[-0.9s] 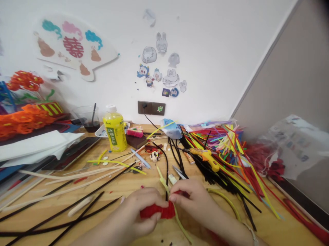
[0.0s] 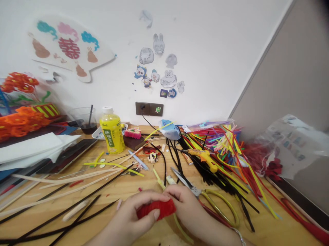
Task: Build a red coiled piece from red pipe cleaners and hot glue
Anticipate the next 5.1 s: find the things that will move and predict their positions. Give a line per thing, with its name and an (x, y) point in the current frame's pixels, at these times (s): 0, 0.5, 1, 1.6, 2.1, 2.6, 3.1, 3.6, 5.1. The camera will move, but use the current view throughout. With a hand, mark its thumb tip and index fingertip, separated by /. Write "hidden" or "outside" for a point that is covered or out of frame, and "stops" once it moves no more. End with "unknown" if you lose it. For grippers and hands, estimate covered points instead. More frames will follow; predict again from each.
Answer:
red coiled pipe cleaner piece: (157, 208) (152, 192) (151, 201) (153, 206) (151, 204) (153, 205) (151, 210) (153, 207) (153, 205)
left hand: (158, 212)/(168, 203) (155, 194)/(157, 190) (152, 204)/(160, 200) (156, 210)/(164, 204) (157, 208)/(159, 194) (158, 210)/(159, 192) (159, 211)/(160, 193) (160, 209)/(158, 193) (159, 206)/(158, 193)
right hand: (162, 197)/(169, 208) (162, 200)/(159, 212) (164, 206)/(168, 210) (161, 199)/(161, 197) (162, 202)/(159, 202) (164, 212)/(158, 204) (161, 214)/(167, 211) (160, 204)/(159, 204) (160, 213)/(151, 189)

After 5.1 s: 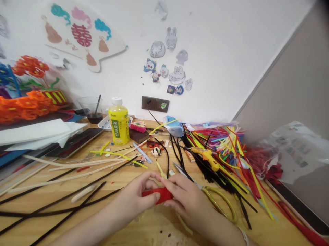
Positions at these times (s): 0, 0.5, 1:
red coiled pipe cleaner piece: (157, 195) (158, 196) (161, 204)
left hand: (162, 196)/(162, 184) (163, 198)/(162, 184) (161, 208)/(169, 201)
right hand: (163, 203)/(156, 180) (166, 192)/(163, 189) (169, 200)/(171, 197)

